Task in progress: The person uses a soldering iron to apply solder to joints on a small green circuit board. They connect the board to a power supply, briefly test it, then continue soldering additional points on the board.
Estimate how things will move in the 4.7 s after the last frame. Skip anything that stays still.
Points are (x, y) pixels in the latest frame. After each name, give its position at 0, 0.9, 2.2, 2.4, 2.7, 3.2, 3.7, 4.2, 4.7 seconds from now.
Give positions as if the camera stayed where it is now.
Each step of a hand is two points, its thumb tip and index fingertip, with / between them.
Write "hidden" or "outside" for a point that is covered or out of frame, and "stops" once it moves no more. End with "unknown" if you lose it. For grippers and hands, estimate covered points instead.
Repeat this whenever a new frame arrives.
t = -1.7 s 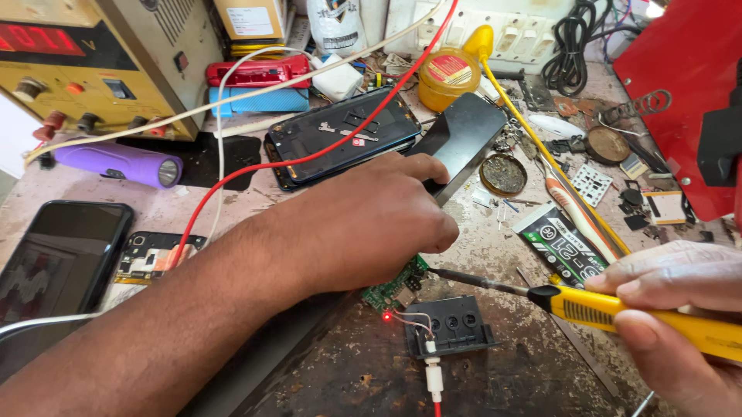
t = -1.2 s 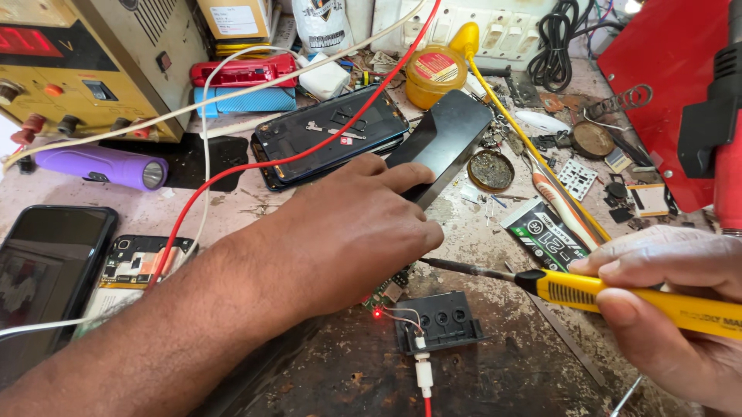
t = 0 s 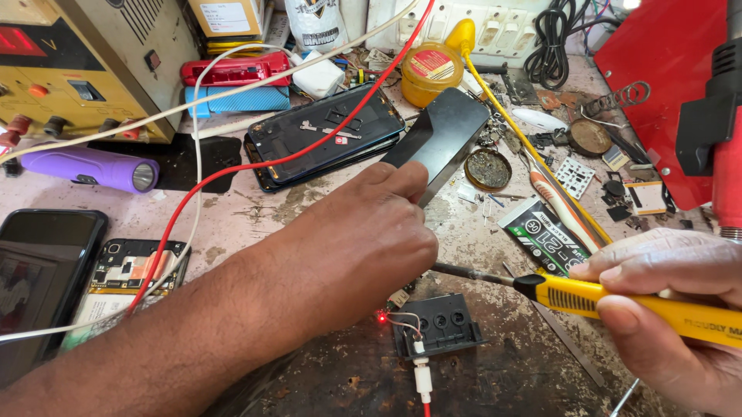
yellow soldering iron: (591, 299) (652, 181) (601, 306) (592, 308) (588, 309) (579, 311) (578, 315) (569, 311) (629, 273)
left hand: (390, 267)/(385, 267) (390, 278)/(403, 261) (377, 294)/(395, 264) (382, 280)/(402, 262) (379, 281)/(396, 264) (388, 272)/(391, 265) (408, 267)/(400, 262) (405, 269)/(400, 265) (395, 273)/(405, 261)
right hand: (608, 305)/(619, 270) (682, 173)/(671, 184) (649, 309)/(653, 278) (625, 322)/(633, 284) (615, 320)/(630, 282) (599, 321)/(616, 286) (586, 322)/(614, 293) (576, 321)/(598, 290) (670, 265)/(677, 258)

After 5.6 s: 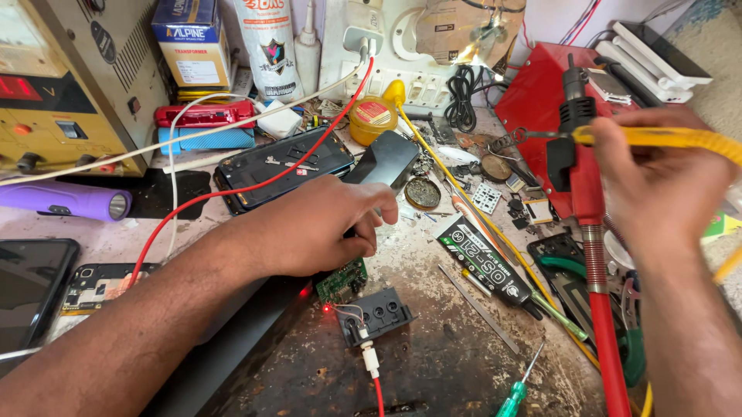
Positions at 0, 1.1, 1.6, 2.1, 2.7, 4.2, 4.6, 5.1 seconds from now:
yellow soldering iron: (614, 136) (539, 159) stops
small black plastic panel with port: (374, 316) (374, 316) (374, 316) (374, 316) (374, 316) (388, 353) (374, 334) (374, 340)
red charging cable with white plug: (195, 200) (195, 200) (195, 200) (195, 200) (195, 200) (176, 212) (173, 215) (171, 217)
long black speaker housing: (299, 257) (299, 257) (292, 267) (293, 266) (292, 267) (288, 272) stops
left hand: (369, 252)/(385, 222) (365, 247)/(369, 218) (330, 269)/(348, 251) (331, 272)/(346, 255) (343, 251)/(344, 252) outside/(338, 393) (355, 403)/(337, 372) (352, 405)/(336, 385)
right hand: (604, 132)/(618, 135) (344, 293)/(364, 249) (382, 279)/(375, 249) (387, 271)/(374, 246) (392, 263)/(384, 242) (383, 386)/(359, 350) (364, 395)/(327, 371) (359, 397)/(337, 374)

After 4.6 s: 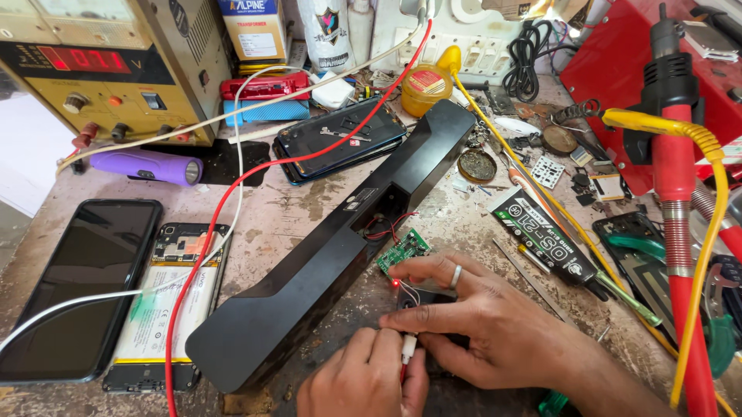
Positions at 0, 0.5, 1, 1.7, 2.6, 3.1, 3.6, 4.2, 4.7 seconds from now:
yellow soldering iron: (624, 118) (624, 118) (624, 118) (624, 118) (624, 118) (624, 118) (624, 118) (677, 112) (718, 188)
small black plastic panel with port: (427, 301) (428, 310) hidden hidden (447, 293) (449, 260) (458, 252) (451, 246) (454, 258)
red charging cable with white plug: (240, 180) (240, 182) (242, 181) (239, 185) (249, 186) (255, 179) stops
left hand: (414, 358)/(396, 329) (411, 359)/(395, 339) (415, 354)/(394, 347) (399, 318)/(401, 325) outside/(369, 387) (393, 285)/(409, 267) (423, 323)/(485, 236) (437, 238)/(439, 224) (451, 305)/(474, 226)
right hand: (427, 348)/(392, 323) (421, 350)/(400, 326) (418, 339)/(398, 311) (410, 312)/(393, 294) (451, 306)/(439, 277) (481, 281)/(451, 265) (573, 148)/(628, 129) (698, 123)/(683, 123) outside/(716, 231)

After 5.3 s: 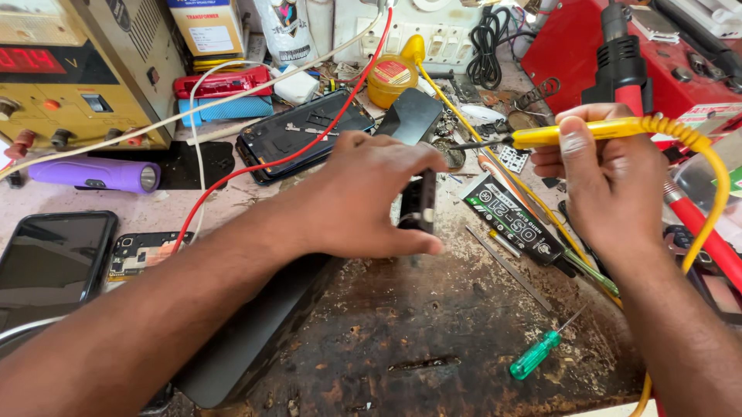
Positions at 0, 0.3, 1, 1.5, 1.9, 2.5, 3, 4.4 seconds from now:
yellow soldering iron: (551, 134) (526, 134) (564, 276) (514, 308) (496, 303) (499, 309) (518, 317) (505, 314)
small green circuit board: (377, 247) (377, 247) (360, 244) (362, 257) (361, 259) (365, 258) (370, 257) (370, 261)
small black plastic panel with port: (420, 203) (382, 200) (385, 223) stops
long black speaker housing: (327, 232) (327, 232) (306, 224) (307, 225) (306, 228) (309, 228) stops
left hand: (439, 254)/(448, 165) (385, 250)/(397, 173) (348, 244)/(402, 185) (346, 239)/(398, 192) (346, 239)/(399, 192) (348, 238)/(396, 190) (355, 248)/(392, 187) (355, 247)/(388, 186)
right hand: (572, 119)/(562, 118) (546, 124)/(540, 123) (638, 298)/(598, 283) (578, 311)/(568, 312) (552, 308)/(548, 308) (542, 308)/(548, 314) (575, 329)/(570, 318) (545, 313)/(549, 311)

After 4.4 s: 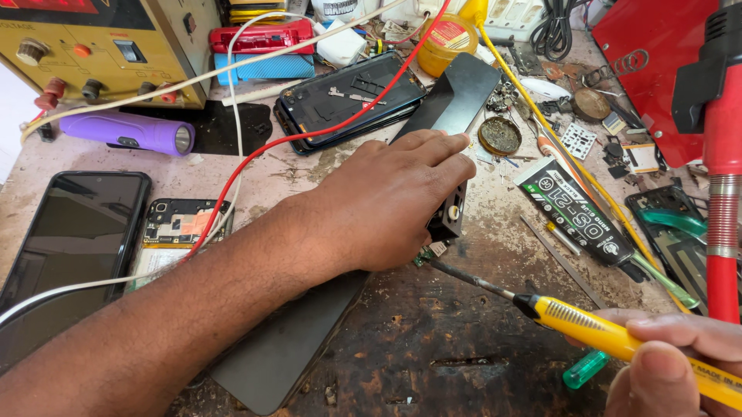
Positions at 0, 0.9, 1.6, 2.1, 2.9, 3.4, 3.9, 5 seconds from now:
yellow soldering iron: (582, 324) (708, 343) outside outside (684, 77) stops
small green circuit board: (429, 251) (436, 242) (436, 242) (436, 242) (436, 242) (436, 242) (462, 217) (467, 205)
small black plastic panel with port: (449, 213) (463, 202) (554, 212) (578, 301) (563, 287) (565, 247) hidden (607, 230)
long black speaker housing: (364, 215) (376, 222) (376, 222) (376, 222) (386, 217) (376, 218) (376, 217) (385, 209)
left hand: (420, 237)/(469, 169) (457, 214)/(470, 168) (581, 208)/(522, 186) (656, 278)/(595, 243) (466, 299)/(455, 233) (414, 280)/(404, 162) (398, 266)/(410, 190) (436, 230)/(420, 211)
right hand: (657, 338)/(651, 332) outside/(732, 339) outside outside (598, 269)/(625, 203) (514, 254)/(546, 192) (469, 252)/(484, 184) (486, 234)/(492, 161)

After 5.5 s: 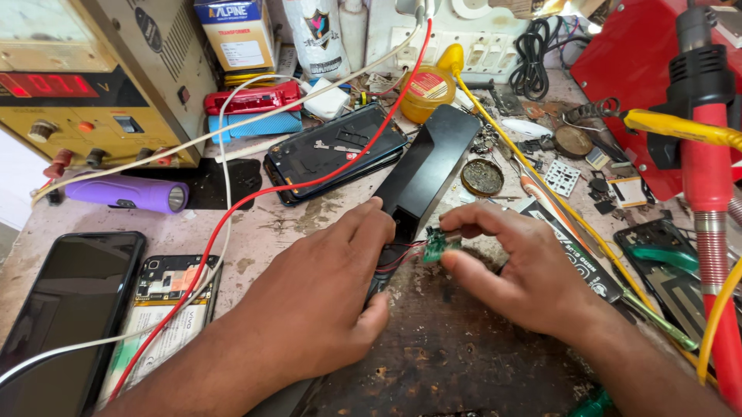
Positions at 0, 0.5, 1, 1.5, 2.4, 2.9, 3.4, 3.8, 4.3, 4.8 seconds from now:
yellow soldering iron: (649, 120) (649, 120) (649, 120) (649, 120) (649, 120) (649, 120) (649, 120) (649, 111) (620, 157) (596, 161)
small green circuit board: (438, 244) (429, 257) hidden hidden (424, 302) (436, 290) (430, 286) (430, 286) (430, 286) (414, 295)
long black speaker housing: (365, 259) (361, 264) (351, 273) (349, 290) (347, 311) (348, 284) (346, 271) stops
left hand: (383, 299)/(386, 233) (375, 306)/(372, 213) (368, 312)/(366, 224) (369, 326)/(384, 259) (398, 307)/(395, 296) (405, 278)/(412, 269) (405, 274)/(407, 267) (412, 275)/(413, 265) (411, 276)/(410, 264) (389, 282)/(392, 261)
right hand: (451, 261)/(450, 225) (405, 297)/(402, 282) (395, 295)/(393, 278) (410, 271)/(447, 281) (442, 348)/(455, 306) (445, 329)/(474, 299) (581, 208)/(607, 190) (633, 115)/(664, 97) (606, 158)/(614, 153) (574, 163)/(583, 156)

